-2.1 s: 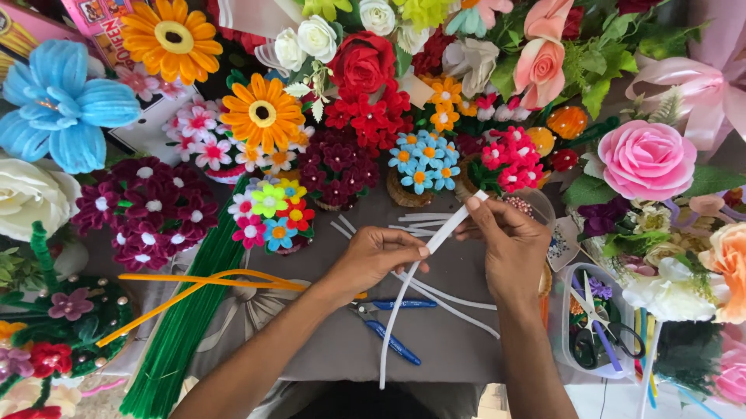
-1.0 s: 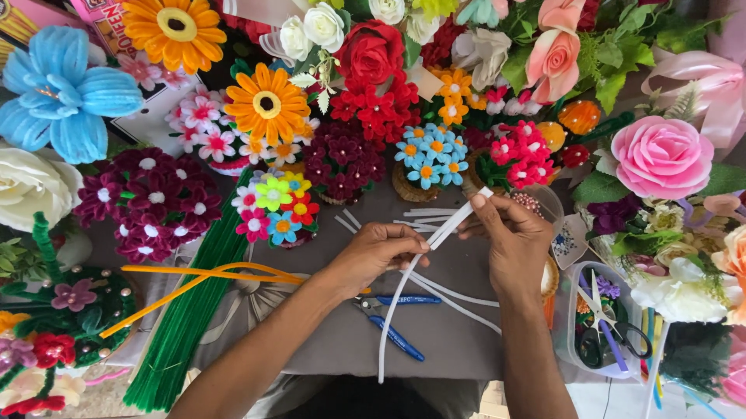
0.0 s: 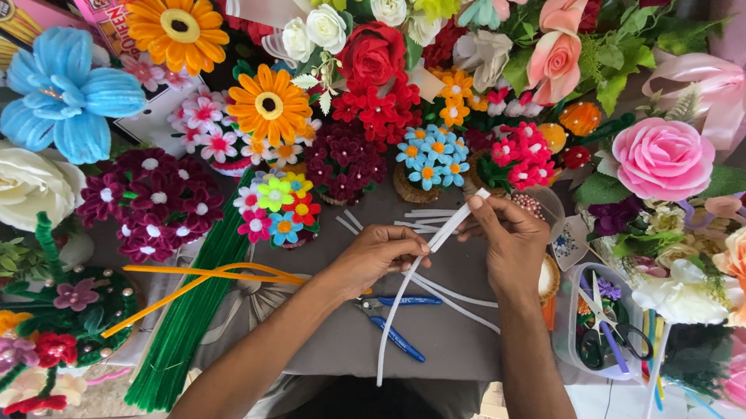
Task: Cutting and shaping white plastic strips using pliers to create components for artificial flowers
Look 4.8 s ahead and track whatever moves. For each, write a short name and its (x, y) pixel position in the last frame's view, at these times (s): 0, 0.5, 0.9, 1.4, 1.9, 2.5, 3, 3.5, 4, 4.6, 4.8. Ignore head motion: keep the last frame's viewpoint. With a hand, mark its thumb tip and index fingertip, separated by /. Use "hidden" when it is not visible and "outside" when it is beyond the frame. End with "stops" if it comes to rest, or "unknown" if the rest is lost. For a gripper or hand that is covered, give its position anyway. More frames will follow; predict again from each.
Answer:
long white pipe cleaner: (401, 287) (394, 273) (389, 270) (382, 265) (389, 252) (415, 241) (416, 244) (417, 247) (412, 235) (389, 305) (403, 299)
short white pipe cleaner piece: (458, 222) (460, 228) (419, 249) stops
blue-handled cutting pliers: (394, 319) (394, 319) (394, 319) (390, 320) (458, 303) (454, 276) (457, 279) (453, 276) (456, 279) (400, 318) (394, 311)
left hand: (426, 252)/(430, 249) (418, 246)/(421, 243) (414, 249)/(413, 257) (413, 248)/(406, 256) (416, 240)/(414, 247) (416, 242)/(416, 245) (417, 246)/(417, 253) (419, 246)/(417, 257) (417, 237)/(419, 240) (413, 218)/(409, 227) (409, 212)/(411, 218)
right hand: (472, 198)/(470, 200) (482, 204)/(483, 198) (413, 308)/(415, 273) (401, 355)/(407, 301) (465, 327)/(454, 283) (449, 291)/(451, 271) (451, 289)/(449, 277) (443, 279)/(455, 288) (441, 281)/(453, 271) (394, 329)/(413, 293) (374, 344)/(410, 297)

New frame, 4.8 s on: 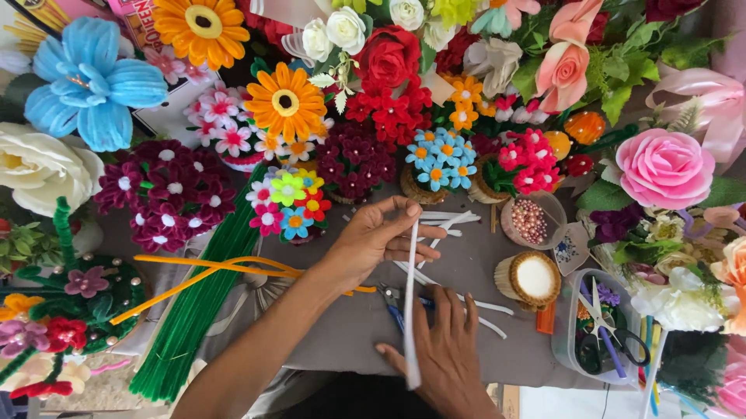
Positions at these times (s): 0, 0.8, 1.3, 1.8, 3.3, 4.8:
long white pipe cleaner: (410, 297) (441, 270) (437, 256) (422, 248) (421, 251) (419, 265)
left hand: (419, 211)/(420, 218) (418, 210)/(425, 209) (413, 208)/(418, 209) (423, 217)/(426, 209) (423, 222)/(421, 214) (430, 244)/(428, 235)
right hand: (378, 341)/(415, 297) (463, 274)/(444, 270) (449, 239)/(433, 255) (423, 243)/(430, 281) (424, 236)/(420, 256) (445, 238)/(438, 220)

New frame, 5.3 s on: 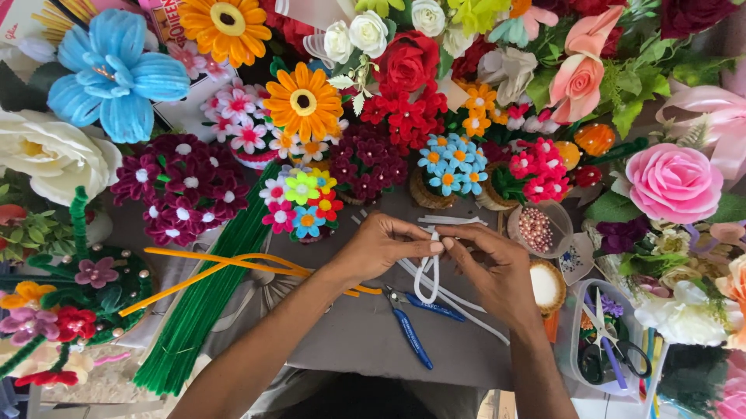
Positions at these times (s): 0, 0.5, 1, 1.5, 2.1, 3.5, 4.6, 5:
long white pipe cleaner: (428, 270) (428, 276) (423, 289) (416, 300) (446, 238) (454, 233) stops
left hand: (439, 251)/(438, 242) (441, 254)/(441, 247) (441, 266)/(442, 259) (441, 274)/(442, 271) (441, 247)/(450, 243) (432, 251)/(443, 239) (432, 241)/(439, 236) (438, 236)/(439, 240)
right hand: (448, 244)/(439, 230) (447, 247)/(442, 237) (448, 253)/(438, 242) (443, 261)/(435, 258) (460, 229)/(456, 230) (484, 220)/(478, 220) stops

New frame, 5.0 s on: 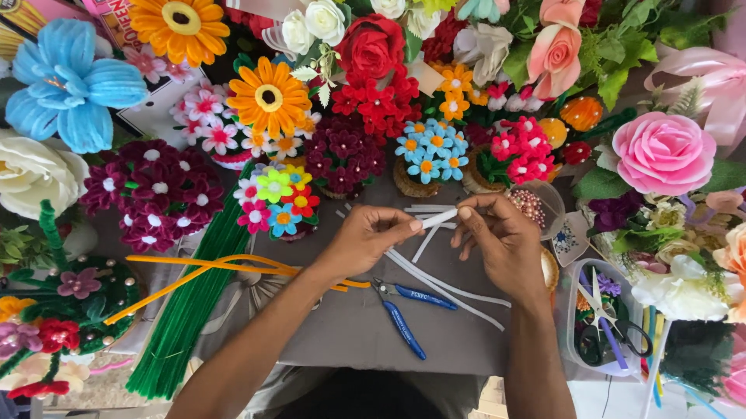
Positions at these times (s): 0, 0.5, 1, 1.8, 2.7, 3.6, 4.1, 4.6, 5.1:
long white pipe cleaner: (437, 219) (408, 234) (421, 215) (421, 224) (423, 223) (416, 217) (415, 217) (407, 209) (415, 209)
left hand: (420, 225)/(422, 230) (416, 231)/(420, 242) (417, 228)/(419, 209) (413, 228)/(416, 215) (414, 222)/(416, 210) (417, 218)/(416, 211) (413, 214)/(413, 205) (407, 214)/(415, 205) (413, 215)/(423, 218)
right hand: (466, 211)/(460, 207) (428, 237)/(417, 226) (446, 222)/(437, 215) (437, 233)/(432, 235) (440, 233)/(433, 233) (425, 228)/(423, 227) (420, 227)/(420, 230) (422, 238)/(430, 227) (402, 343)/(419, 288)

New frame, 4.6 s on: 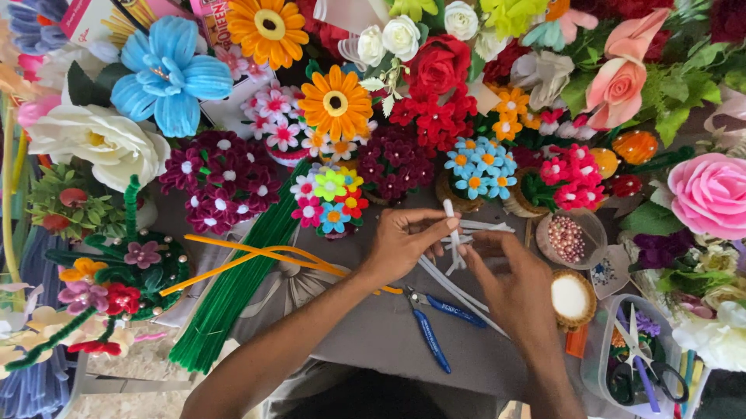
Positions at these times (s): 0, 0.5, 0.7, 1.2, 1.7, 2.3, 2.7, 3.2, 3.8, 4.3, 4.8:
long white pipe cleaner: (451, 221) (460, 222) (463, 225) (463, 223) (464, 225) (465, 226) (465, 227) (463, 227) (459, 229) stops
blue-handled cutting pliers: (435, 320) (427, 317) (430, 320) (486, 291) (481, 269) (484, 271) (483, 273) (486, 270) (485, 275) (486, 278) (489, 280)
left hand: (452, 226)/(459, 218) (459, 228)/(466, 232) (460, 232)/(466, 234) (458, 230)/(465, 222) (458, 231)/(464, 225) (458, 233)/(463, 226) (458, 235)/(464, 227) (458, 235)/(463, 225) (458, 231)/(464, 233) (456, 232)/(463, 233) (460, 239)/(464, 232)
right hand: (463, 251)/(472, 241) (427, 354)/(450, 300) (433, 352)/(454, 306) (498, 310)/(472, 293) (502, 276)/(463, 266) (502, 277)/(463, 270) (503, 279)/(462, 275) (501, 276)/(467, 271) (500, 276)/(462, 274) (500, 274)/(461, 280) (501, 282)/(468, 289)

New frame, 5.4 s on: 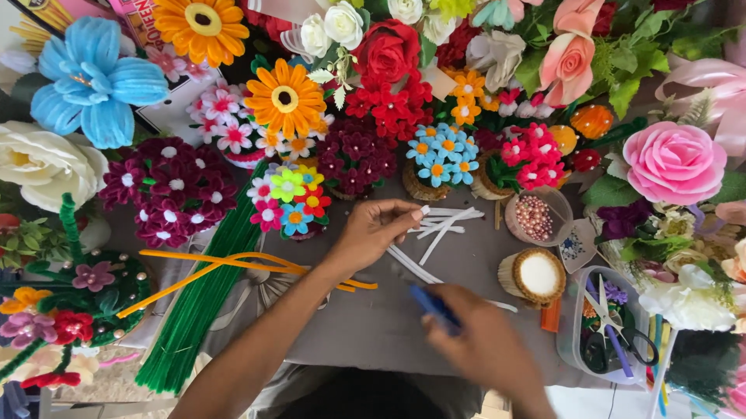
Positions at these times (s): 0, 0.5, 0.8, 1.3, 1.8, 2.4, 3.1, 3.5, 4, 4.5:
long white pipe cleaner: (423, 211) (425, 209) (431, 215) (435, 220) (434, 221) (436, 224) (431, 225) (434, 226) (434, 229) (418, 224)
blue-handled cutting pliers: (432, 304) (399, 312) stops
left hand: (419, 216)/(426, 215) (421, 216)/(427, 213) (427, 222)/(432, 218) (427, 223)/(436, 219) (429, 222)/(435, 221) (428, 225)/(435, 224) (422, 226)/(431, 226) (424, 228)/(433, 228) (425, 229)/(434, 229) (417, 224)/(423, 225)
right hand: (427, 322)/(424, 296) (391, 334)/(407, 286) (429, 275)/(440, 258) (443, 225)/(441, 223) (442, 225)/(439, 224) (445, 226)/(441, 222) (437, 226)/(435, 227) (443, 226)/(436, 233) (444, 229)/(437, 230) (456, 221)/(450, 221)

